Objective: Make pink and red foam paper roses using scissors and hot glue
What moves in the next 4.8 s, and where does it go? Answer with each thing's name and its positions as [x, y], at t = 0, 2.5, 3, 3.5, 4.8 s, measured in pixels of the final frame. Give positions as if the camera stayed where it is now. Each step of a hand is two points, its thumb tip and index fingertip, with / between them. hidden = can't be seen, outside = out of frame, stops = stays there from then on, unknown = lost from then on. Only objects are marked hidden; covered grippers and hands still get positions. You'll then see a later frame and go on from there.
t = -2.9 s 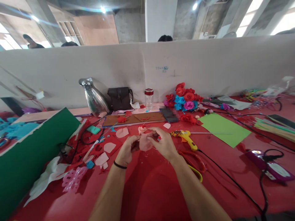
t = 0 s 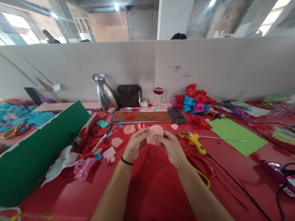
pink and red foam rose on a stem: [142, 127] [133, 134] [137, 138] [136, 138] [143, 139]
pink foam petal: [155, 134] [149, 141] [151, 145] [150, 144] [153, 149]
scissors with yellow and red handles: [197, 168] [182, 203] [184, 195] [182, 191] [184, 187]
left hand: [151, 134]/[153, 134] [146, 143]/[141, 149] [150, 147]/[143, 155] [150, 146]/[143, 154] [160, 155]/[154, 152]
right hand: [155, 136]/[157, 136] [180, 218]/[166, 194] [176, 194]/[167, 183] [173, 187]/[167, 181] [180, 189]/[171, 179]

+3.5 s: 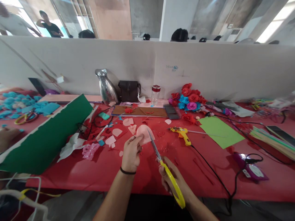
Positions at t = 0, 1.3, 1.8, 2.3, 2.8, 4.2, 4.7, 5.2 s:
pink and red foam rose on a stem: [133, 129] [139, 130] [137, 129] [134, 129] [132, 128] [137, 129] [135, 128] [134, 127]
pink foam petal: [144, 134] [145, 138] [144, 138] [142, 138] [141, 136] [145, 139] [143, 139] [142, 140]
left hand: [144, 136]/[138, 141] [150, 142]/[146, 140] [148, 142]/[144, 140] [143, 141]/[139, 134] [144, 138]/[141, 137] [146, 139]/[142, 142] [144, 138]/[140, 143] [142, 137]/[140, 141]
right hand: [158, 164]/[155, 162] [162, 165]/[158, 160] [162, 164]/[159, 164] [161, 166]/[158, 166] [159, 166]/[155, 164] [162, 167]/[157, 163] [161, 170]/[158, 167] [165, 176]/[161, 167]

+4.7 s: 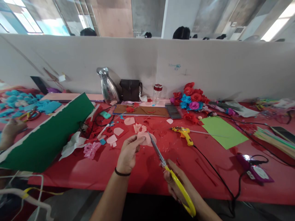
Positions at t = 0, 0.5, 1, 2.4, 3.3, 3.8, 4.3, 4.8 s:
pink and red foam rose on a stem: [137, 128] [136, 127] [143, 129] [130, 128] [133, 135] [95, 123] [127, 123] [164, 132]
pink foam petal: [145, 139] [144, 139] [146, 143] [137, 139] [145, 139] [154, 137] [163, 137] [165, 148]
scissors with yellow and red handles: [168, 170] [168, 171] [171, 168] [157, 156] [131, 145] stops
left hand: [146, 138]/[141, 142] [144, 137]/[142, 140] [148, 140]/[147, 145] [140, 137]/[134, 143] [145, 143]/[141, 143] [110, 129]/[113, 133] [128, 130]/[134, 132] [167, 148]/[168, 143]
right hand: [163, 170]/[160, 167] [167, 177]/[163, 167] [169, 173]/[166, 168] [157, 158]/[160, 152] [147, 140]/[146, 143] [158, 135]/[156, 136] [163, 133]/[163, 133] [164, 142]/[164, 146]

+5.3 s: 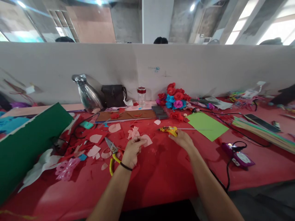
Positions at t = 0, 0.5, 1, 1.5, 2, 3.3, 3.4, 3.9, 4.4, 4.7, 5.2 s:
pink and red foam rose on a stem: [136, 131] [136, 128] [137, 129] [138, 128] [139, 129] [140, 128] [137, 128] [143, 129] [139, 123] [145, 126] [144, 126]
pink foam petal: [147, 141] [145, 139] [147, 142] [147, 143] [146, 142] [147, 141] [146, 139] [148, 143] [154, 130] [155, 124] [152, 126]
yellow hot glue gun: [172, 131] [171, 130] [169, 126] [166, 132] [164, 137] [170, 131] [171, 130] [176, 130] stops
left hand: [147, 140]/[143, 141] [145, 138]/[142, 138] [144, 140]/[144, 141] [143, 141]/[143, 142] [143, 143]/[144, 143] [145, 141]/[144, 141] [144, 138]/[143, 139] [146, 139]/[147, 138] [139, 129]/[141, 134] [146, 132]/[147, 135] [147, 132]/[147, 137]
right hand: [170, 135]/[174, 136] [173, 136]/[175, 135] [166, 135]/[170, 131] [163, 140]/[167, 142] [162, 143]/[164, 145] [168, 134]/[172, 141] [170, 133]/[174, 139] [148, 138]/[145, 133] [156, 126]/[154, 126] [157, 123]/[157, 122] [155, 123]/[155, 125]

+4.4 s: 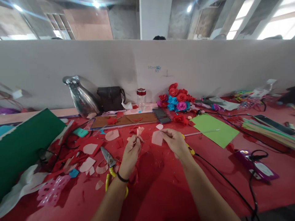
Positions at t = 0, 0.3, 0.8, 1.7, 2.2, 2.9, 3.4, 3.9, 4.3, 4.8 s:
pink and red foam rose on a stem: [140, 131] [147, 134] [146, 135] [149, 135] [149, 136] stops
pink foam petal: [157, 138] [159, 132] [155, 135] [154, 136] [153, 137] stops
left hand: [140, 138]/[143, 143] [148, 142]/[150, 145] [150, 142]/[150, 147] [153, 143]/[152, 147] [152, 144]/[153, 146] [150, 144]/[152, 147] [151, 145]/[152, 143] [153, 146]/[154, 144] [153, 145]/[154, 146] [150, 143]/[153, 146]
right hand: [159, 133]/[158, 133] [161, 131]/[161, 128] [159, 131]/[159, 133] [157, 134]/[155, 135] [157, 134]/[154, 136] [157, 137]/[158, 131] [156, 139]/[158, 131] [152, 143]/[156, 128] [151, 144]/[157, 125] [171, 129]/[172, 128]

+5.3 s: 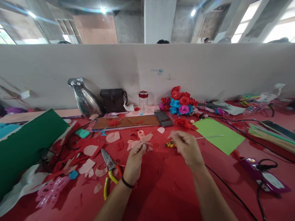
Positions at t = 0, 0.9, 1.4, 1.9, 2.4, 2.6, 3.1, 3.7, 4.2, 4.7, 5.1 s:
pink and red foam rose on a stem: [142, 135] [149, 142] [153, 143] [153, 144] [153, 142] [155, 145] [146, 139] [136, 136] [136, 136] [137, 133] [146, 142]
pink foam petal: [147, 138] [153, 143] [156, 143] [156, 143] [156, 142] [158, 145] [149, 139] [139, 135] [139, 135] [140, 132] [149, 141]
left hand: [147, 144]/[150, 147] [152, 151]/[153, 152] [152, 152]/[153, 155] [153, 151]/[153, 157] [152, 153]/[154, 154] [153, 153]/[156, 155] [149, 148]/[151, 149] [140, 144]/[143, 147] [141, 144]/[143, 149] [141, 142]/[144, 145] [146, 146]/[149, 149]
right hand: [172, 133]/[169, 137] [150, 148]/[148, 146] [149, 150]/[150, 145] [151, 151]/[152, 142] [149, 153]/[149, 139] [149, 151]/[148, 146] [148, 151]/[147, 142] [169, 114]/[162, 106] [163, 116]/[158, 110] [158, 116]/[156, 116] [153, 140]/[150, 141]

